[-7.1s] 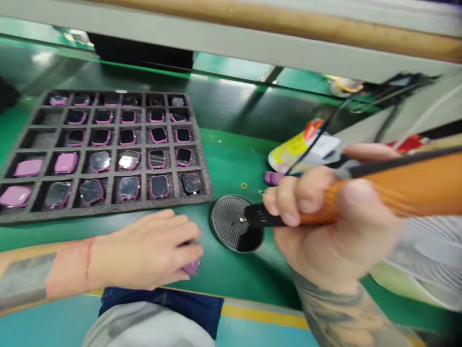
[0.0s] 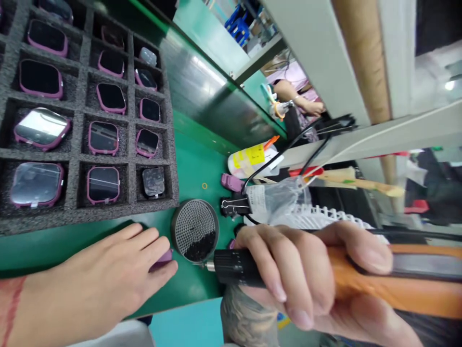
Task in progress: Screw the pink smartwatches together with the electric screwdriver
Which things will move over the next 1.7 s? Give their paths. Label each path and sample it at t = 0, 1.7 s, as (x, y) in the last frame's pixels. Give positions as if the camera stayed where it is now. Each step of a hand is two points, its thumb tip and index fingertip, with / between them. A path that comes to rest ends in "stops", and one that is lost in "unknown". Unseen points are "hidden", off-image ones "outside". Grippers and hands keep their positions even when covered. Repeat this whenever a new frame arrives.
orange and black electric screwdriver: (339, 275) (294, 297)
left hand: (143, 270)/(164, 267) (200, 309)/(182, 281)
right hand: (383, 319)/(353, 266) (330, 340)/(335, 326)

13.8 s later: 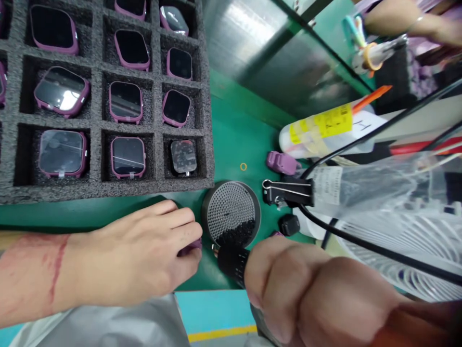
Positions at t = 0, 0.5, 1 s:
left hand: (189, 255)/(184, 259) (190, 256)/(175, 264) (184, 263)/(178, 266)

